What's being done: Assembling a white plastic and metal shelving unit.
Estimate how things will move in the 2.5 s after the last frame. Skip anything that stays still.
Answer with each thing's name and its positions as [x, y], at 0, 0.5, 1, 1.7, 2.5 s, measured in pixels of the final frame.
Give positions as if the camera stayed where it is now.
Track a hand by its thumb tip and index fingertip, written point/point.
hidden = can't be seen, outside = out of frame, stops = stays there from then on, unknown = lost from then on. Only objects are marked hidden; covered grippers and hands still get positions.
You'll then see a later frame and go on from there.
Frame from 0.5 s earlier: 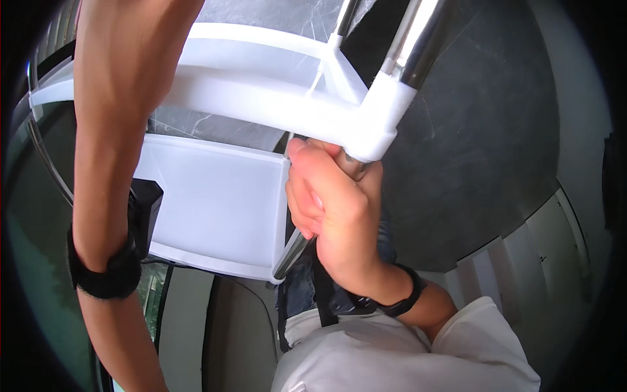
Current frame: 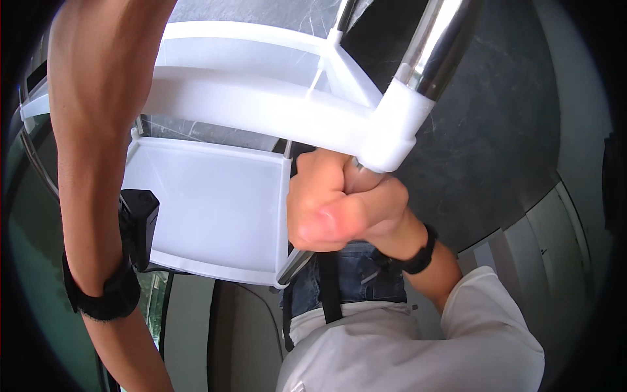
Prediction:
white plastic and metal shelving unit: [245, 110] [222, 115] [162, 74] [121, 96] [127, 111]
left hand: outside outside/[168, 6] outside/[139, 21] [238, 219]/[232, 204] [284, 210]/[278, 211]
right hand: [313, 233]/[371, 215] [274, 144]/[305, 203] [220, 118]/[246, 136] [274, 192]/[283, 185] [238, 161]/[264, 138]

